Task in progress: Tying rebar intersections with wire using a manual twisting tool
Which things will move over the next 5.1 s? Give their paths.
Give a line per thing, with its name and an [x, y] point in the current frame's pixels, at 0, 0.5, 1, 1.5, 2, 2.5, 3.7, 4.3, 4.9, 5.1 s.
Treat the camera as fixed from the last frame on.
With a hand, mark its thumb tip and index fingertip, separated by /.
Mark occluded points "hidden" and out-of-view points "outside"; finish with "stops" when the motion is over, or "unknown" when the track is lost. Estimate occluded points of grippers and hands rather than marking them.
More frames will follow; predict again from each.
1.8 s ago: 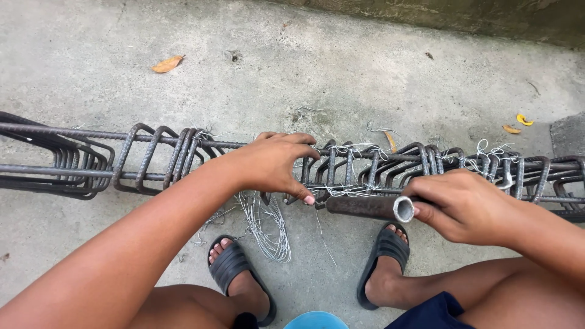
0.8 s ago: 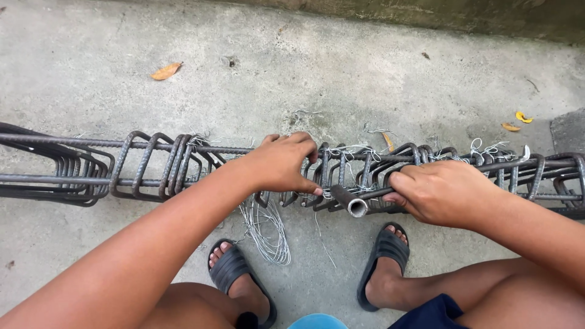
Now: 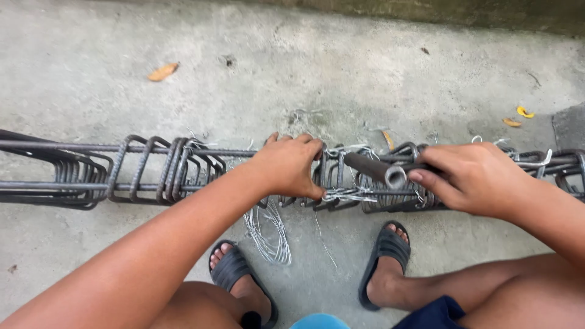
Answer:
T-shaped metal twisting tool: [407, 168] [392, 187] [384, 194] [382, 215] [339, 194] [336, 195] [355, 194] [336, 195] [343, 192] [341, 191]
left hand: [321, 198]/[316, 151] [324, 196]/[311, 158] [321, 192]/[311, 165] [331, 196]/[313, 154] [331, 200]/[334, 131] [337, 200]/[339, 134] [341, 192]/[335, 133] [338, 196]/[334, 134] [339, 191]/[334, 134] [337, 191]/[336, 134]
right hand: [419, 176]/[432, 172] [402, 192]/[405, 189] [392, 200]/[402, 202] [398, 219]/[400, 206] [388, 217]/[346, 194] [389, 220]/[341, 194] [387, 212]/[354, 195] [383, 212]/[344, 193] [391, 211]/[351, 192] [393, 210]/[351, 192]

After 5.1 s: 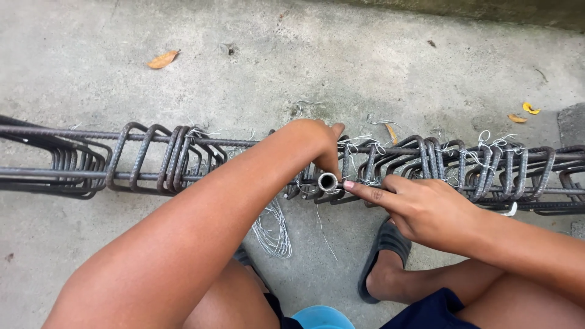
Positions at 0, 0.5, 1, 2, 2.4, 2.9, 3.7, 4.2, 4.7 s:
T-shaped metal twisting tool: [340, 185] [397, 146] [338, 182] [337, 192] [332, 201] [324, 241] [339, 246] [335, 245] [314, 240]
left hand: [336, 185]/[336, 128] [313, 164]/[323, 135] [294, 178]/[313, 139] [303, 169]/[311, 138] [304, 171]/[311, 137] [304, 178]/[304, 122] [307, 207]/[321, 136] [311, 190]/[319, 133] [306, 169]/[304, 124]
right hand: [392, 204]/[350, 185] [441, 172]/[411, 143] [393, 192]/[344, 175] [381, 212]/[345, 183] [390, 216]/[336, 193] [364, 246]/[326, 231] [382, 251]/[349, 233] [371, 250]/[345, 233] [357, 252]/[324, 233]

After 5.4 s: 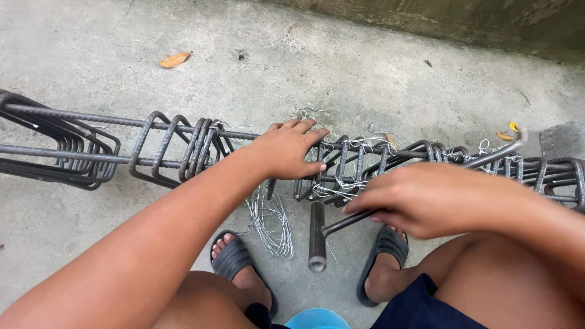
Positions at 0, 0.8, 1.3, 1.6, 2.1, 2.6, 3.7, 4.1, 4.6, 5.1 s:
T-shaped metal twisting tool: [344, 223] [336, 172] [373, 124] [392, 102] [388, 117] [365, 178] [373, 179] [388, 166] [433, 136] [434, 124]
left hand: [325, 166]/[327, 129] [307, 195]/[325, 131] [330, 192]/[337, 134] [346, 195]/[341, 134] [341, 190]/[343, 138] [329, 187]/[345, 138] [336, 200]/[338, 138] [331, 194]/[339, 133] [341, 170]/[342, 125] [377, 236]/[358, 184]
right hand: [393, 215]/[356, 210] [385, 176]/[351, 160] [414, 131]/[393, 113] [412, 116]/[403, 108] [416, 127]/[405, 124] [396, 177]/[381, 172] [401, 180]/[386, 173] [425, 170]/[404, 160] [464, 141]/[458, 144] [457, 130]/[456, 133]

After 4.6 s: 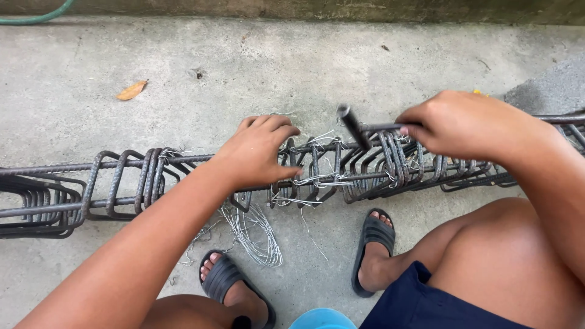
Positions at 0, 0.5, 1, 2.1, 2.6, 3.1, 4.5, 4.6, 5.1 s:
T-shaped metal twisting tool: [384, 127] [387, 114] [364, 109] [357, 89] [314, 105] [323, 113] [425, 104] [433, 103] [412, 107]
left hand: [301, 176]/[296, 131] [346, 235]/[323, 185] [347, 236]/[325, 187] [285, 177]/[280, 136] [283, 169]/[279, 137] [283, 169]/[279, 137] [256, 250]/[253, 250] [249, 239]/[248, 240] [255, 235]/[254, 239]
right hand: [412, 128]/[409, 131] [407, 117]/[409, 119] [384, 117]/[382, 115] [383, 103]/[380, 105] [335, 109]/[339, 110] [347, 115]/[345, 116] [430, 116]/[446, 126] [436, 116]/[452, 124] [430, 115]/[430, 121]

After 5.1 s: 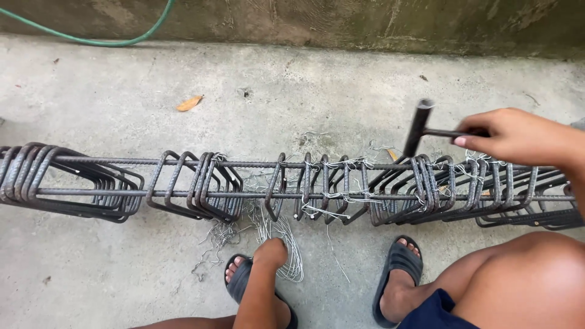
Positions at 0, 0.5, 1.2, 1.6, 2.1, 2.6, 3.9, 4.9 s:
T-shaped metal twisting tool: [444, 133] [371, 143] [427, 141] [435, 144] [319, 130] [288, 141] [307, 136] [294, 147]
rectangular rebar stirrup: [275, 186] [275, 186] [280, 178] [280, 176] [284, 176] [287, 174] [280, 179] [285, 183]
left hand: [282, 246]/[280, 250] [257, 207]/[257, 208] [272, 188]/[285, 213] [270, 186]/[283, 209] [279, 187]/[289, 205] [281, 186]/[295, 210] [281, 196]/[295, 204] [287, 189]/[293, 213]
right hand: [463, 142]/[463, 148] [391, 149]/[390, 145] [447, 150]/[442, 148] [455, 153]/[447, 146] [337, 137]/[323, 128] [306, 147]/[294, 142] [321, 143]/[313, 136] [311, 155]/[303, 147]

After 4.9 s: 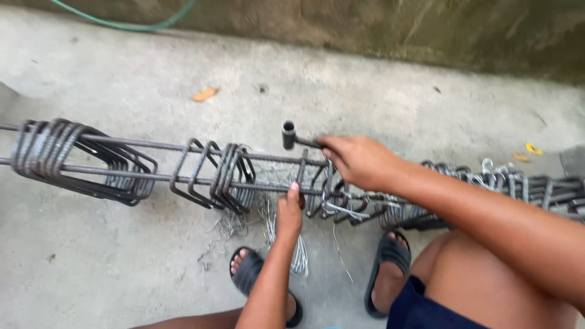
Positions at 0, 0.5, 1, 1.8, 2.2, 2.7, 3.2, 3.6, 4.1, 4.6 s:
T-shaped metal twisting tool: [312, 143] [321, 161] [345, 159] [367, 156] [374, 158] [377, 158] [376, 154] [387, 162] [427, 128] [460, 122]
bundle of silver tie wires: [299, 251] [299, 251] [299, 251] [299, 251] [299, 251] [288, 243] [310, 246] [318, 262] stops
left hand: [296, 185]/[300, 209] [281, 206]/[281, 207] [293, 263]/[291, 264] [282, 262]/[283, 258] [279, 274]/[282, 264] [278, 257]/[278, 258] [297, 236]/[294, 237] [308, 222]/[301, 224] [286, 216]/[291, 228] [319, 206]/[314, 234]
right hand: [328, 152]/[320, 144] [336, 168]/[331, 167] [363, 165]/[355, 160] [384, 166]/[378, 159] [389, 166]/[382, 163] [394, 167]/[386, 162] [395, 164]/[387, 159] [410, 172]/[399, 166] [438, 150]/[437, 139] [461, 142]/[457, 131]

